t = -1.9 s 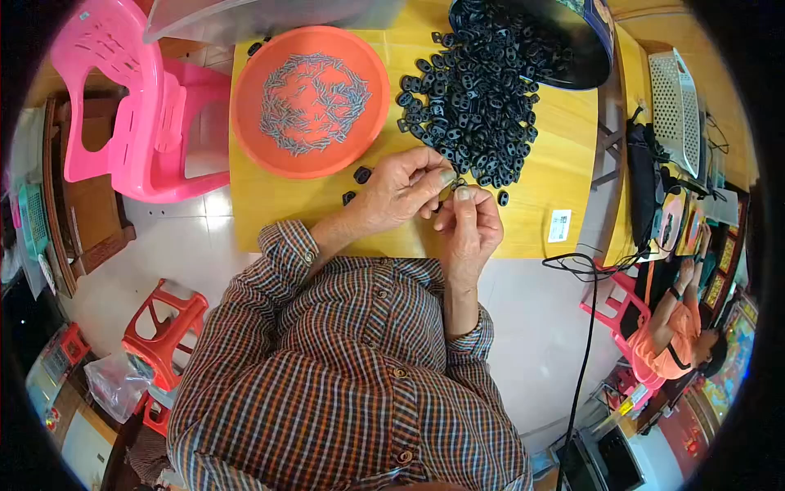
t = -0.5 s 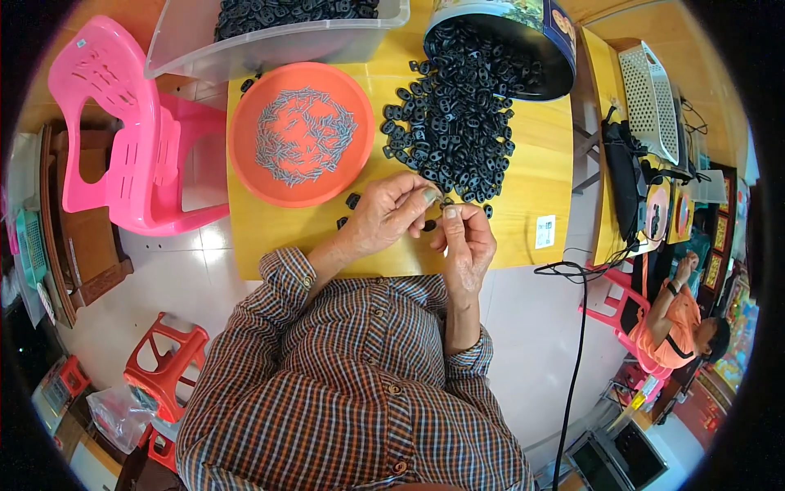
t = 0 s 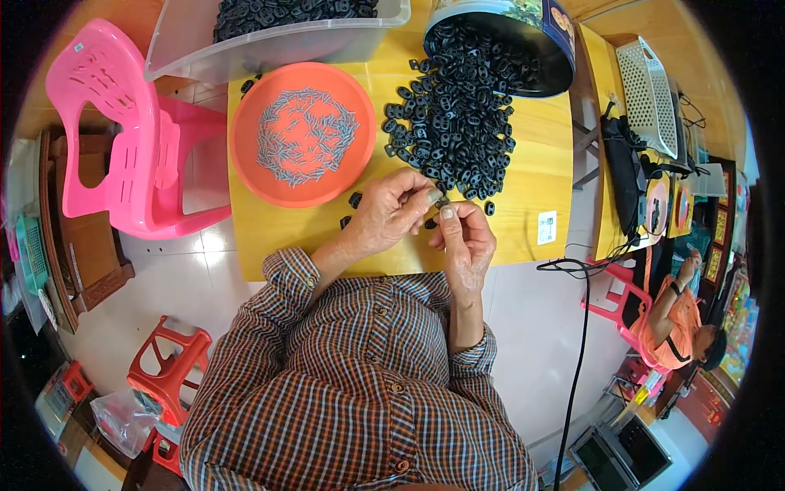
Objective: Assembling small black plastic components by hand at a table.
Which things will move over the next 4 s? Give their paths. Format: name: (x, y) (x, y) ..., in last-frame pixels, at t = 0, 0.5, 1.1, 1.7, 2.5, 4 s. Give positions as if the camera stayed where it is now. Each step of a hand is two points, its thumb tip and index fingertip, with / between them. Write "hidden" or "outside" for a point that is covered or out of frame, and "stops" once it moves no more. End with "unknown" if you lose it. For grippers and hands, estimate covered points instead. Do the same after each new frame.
black oval plastic piece: (443, 203) (445, 202) (441, 205) (443, 203) (463, 205) (460, 200)
black oval plastic piece: (430, 223) (430, 223) (430, 223) (430, 223) (430, 223) (438, 196)
left hand: (432, 195)/(432, 197) (432, 197)/(431, 202) (431, 196)/(430, 198) (430, 197)/(435, 200) (418, 186)/(425, 186) (430, 205)/(449, 184)
right hand: (448, 210)/(444, 214) (452, 208)/(448, 218) (446, 211)/(442, 220) (451, 207)/(444, 215) (468, 208)/(464, 216) (467, 203)/(462, 208)

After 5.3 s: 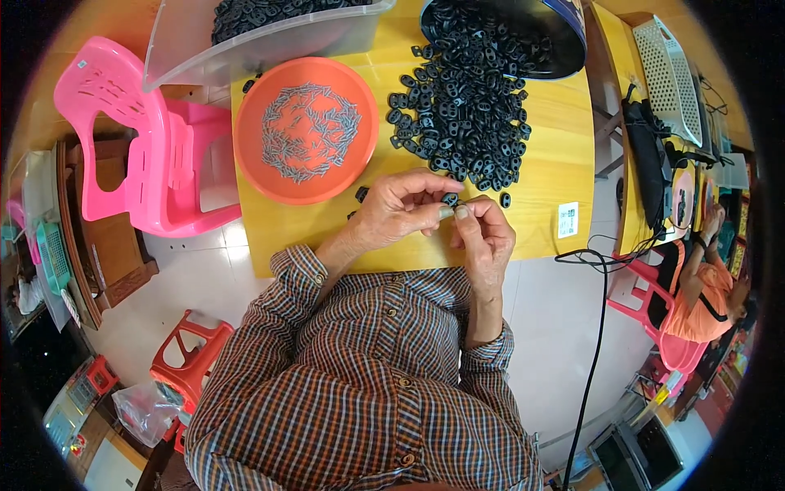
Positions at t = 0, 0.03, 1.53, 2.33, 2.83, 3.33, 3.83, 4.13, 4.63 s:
black oval plastic piece: (456, 207) (457, 207) (449, 196) (445, 200) (448, 202) (441, 213) (392, 216) stops
black oval plastic piece: (450, 199) (450, 199) (446, 194) (443, 199) (447, 202) (442, 212) (393, 216) (390, 222) (390, 222)
left hand: (442, 212)/(457, 187) (442, 213)/(457, 188) (438, 207)/(450, 185) (436, 209)/(447, 190) (441, 216)/(455, 198) (455, 269)/(463, 253) (384, 247)/(382, 236) (381, 235)/(374, 221) (383, 233)/(376, 220)
right hand: (463, 210)/(460, 218) (464, 211)/(461, 219) (459, 203)/(455, 208) (455, 211)/(453, 211) (460, 210)/(455, 211) (454, 216)/(451, 211) (405, 222)/(407, 222) (433, 215)/(435, 216) (449, 182)/(454, 173)

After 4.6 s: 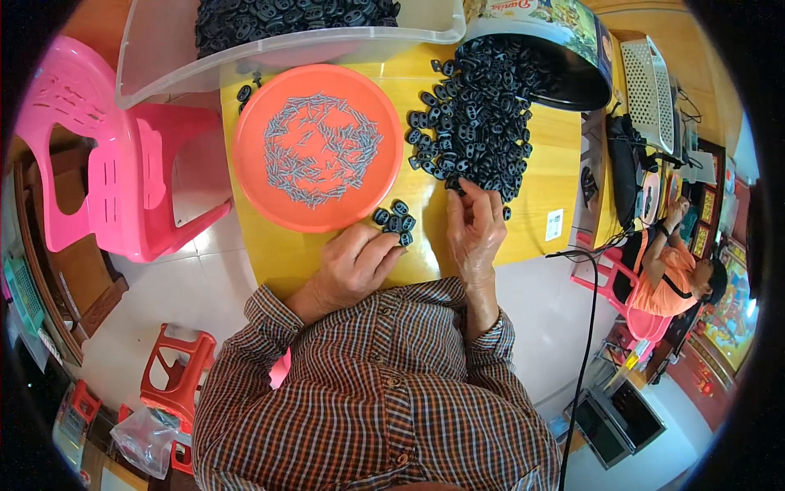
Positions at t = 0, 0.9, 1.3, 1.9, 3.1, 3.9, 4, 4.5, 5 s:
black oval plastic piece: (455, 187) (464, 199) (464, 214) (463, 208) (472, 215) (473, 220) (474, 223) (469, 224) (464, 230)
left hand: (397, 250)/(393, 239) (395, 247)/(393, 237) (423, 240)/(426, 230) (439, 204)/(449, 189) (461, 207)/(468, 202) (462, 220)/(473, 206) (465, 220)/(473, 209) (457, 227)/(466, 217) (458, 233)/(461, 222)
right hand: (457, 197)/(463, 189) (464, 206)/(473, 205) (470, 215)/(469, 211) (468, 212)/(470, 210) (472, 225)/(477, 213) (476, 227)/(475, 222) (479, 228)/(479, 223) (474, 228)/(463, 223) (473, 231)/(462, 227)

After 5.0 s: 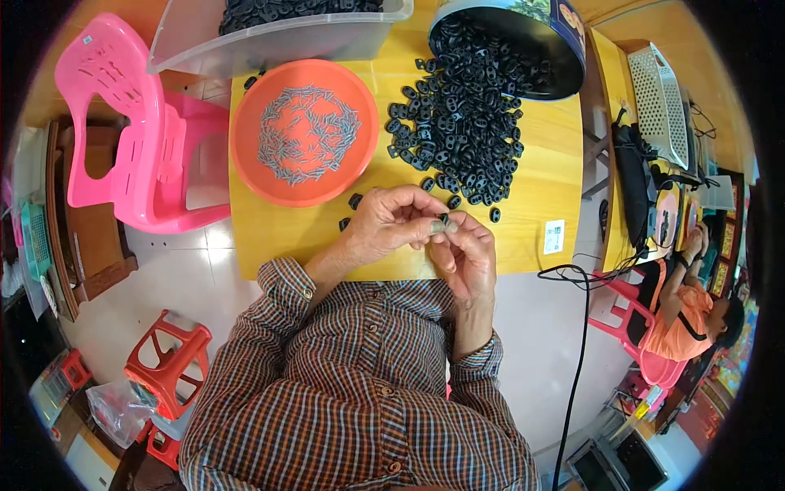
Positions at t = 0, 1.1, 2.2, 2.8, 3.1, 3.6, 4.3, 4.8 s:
black oval plastic piece: (444, 221) (452, 209) (454, 209) (441, 210) (441, 218) (436, 225) (433, 225) (426, 215)
left hand: (436, 223)/(442, 213) (423, 191)/(425, 179) (436, 207)/(443, 194) (431, 215)/(439, 202) (427, 214)/(437, 206) (425, 223)/(435, 216) (395, 208)/(396, 200) (321, 190)/(310, 177)
right hand: (455, 224)/(445, 220) (463, 213)/(456, 210) (462, 217)/(459, 206) (453, 219)/(446, 216) (455, 223)/(447, 227) (449, 225)/(441, 230) (441, 222)/(437, 230) (431, 220)/(433, 220)

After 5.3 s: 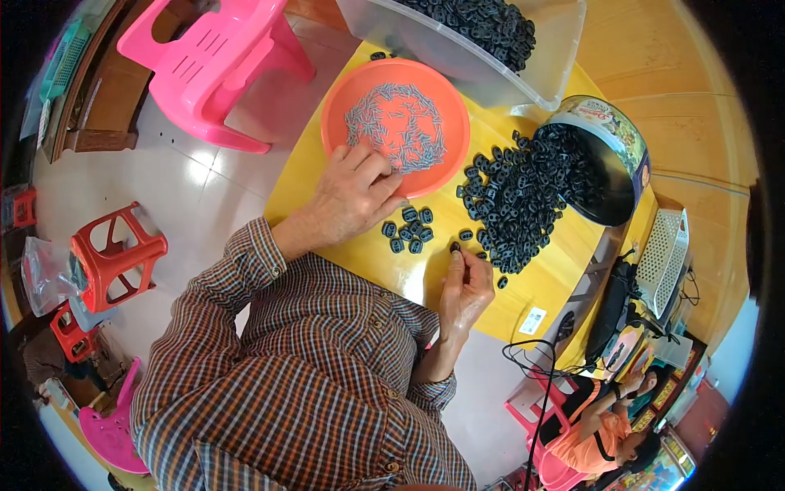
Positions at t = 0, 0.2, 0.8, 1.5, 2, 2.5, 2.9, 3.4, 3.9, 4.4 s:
black oval plastic piece: hidden hidden hidden hidden (477, 218) (479, 238) (466, 243) (455, 241) (451, 252) (459, 252)
small silver metal pin: hidden hidden hidden (405, 173) (411, 185) (450, 230) (458, 240) (456, 237) (454, 246) (454, 249)
left hand: (394, 205)/(396, 181) (394, 203)/(397, 182) (390, 198)/(391, 190) (395, 186)/(397, 176) (399, 186)/(407, 178) (435, 232)/(445, 226) (447, 239)/(455, 235) (446, 236)/(453, 230) (444, 242)/(450, 240) (441, 245)/(453, 234)
right hand: (459, 258)/(462, 254) (463, 255)/(467, 252) (474, 241)/(480, 235) (482, 224)/(486, 221) (478, 227)/(483, 223) (487, 242)/(480, 238) (473, 251)/(471, 247) (459, 252)/(459, 248) (455, 258)/(454, 255) (468, 256)/(457, 259)

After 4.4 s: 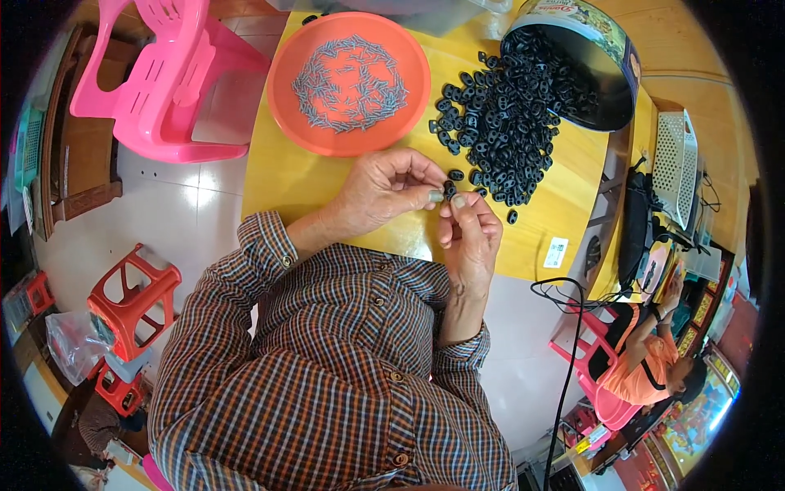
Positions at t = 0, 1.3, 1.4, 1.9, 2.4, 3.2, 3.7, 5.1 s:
left hand: (429, 193)/(439, 178) (427, 187)/(438, 177) (428, 187)/(439, 176) (428, 192)/(440, 181) (430, 191)/(442, 181) (427, 192)/(435, 178) (431, 189)/(439, 184) (434, 201)/(438, 196)
right hand: (462, 198)/(452, 204) (453, 199)/(446, 201) (456, 199)/(448, 200) (452, 203)/(448, 203) (456, 203)/(450, 207) (447, 206)/(446, 206) (454, 203)/(450, 208) (458, 214)/(456, 217)

